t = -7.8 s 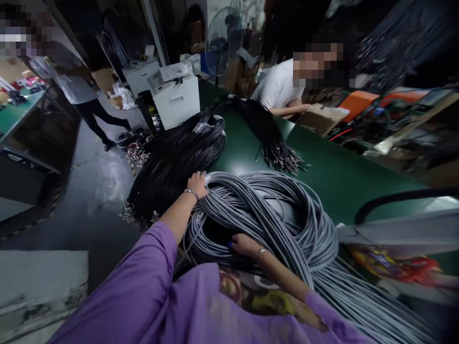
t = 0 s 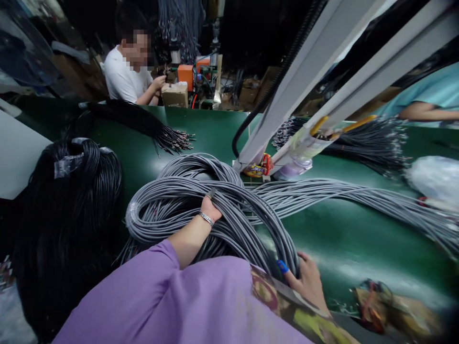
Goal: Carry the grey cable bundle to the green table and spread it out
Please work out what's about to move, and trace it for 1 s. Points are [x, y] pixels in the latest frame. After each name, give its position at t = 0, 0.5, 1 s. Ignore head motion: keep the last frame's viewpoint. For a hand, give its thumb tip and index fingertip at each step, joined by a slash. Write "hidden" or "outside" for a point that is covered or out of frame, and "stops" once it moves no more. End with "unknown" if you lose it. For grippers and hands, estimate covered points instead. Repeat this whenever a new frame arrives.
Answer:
grey cable bundle: [215, 215] [214, 213] [225, 212]
left hand: [216, 187]/[224, 190] [216, 186]/[226, 189] [218, 180]/[240, 185]
right hand: [282, 262]/[285, 258] [274, 267]/[267, 259] [279, 281]/[275, 272]

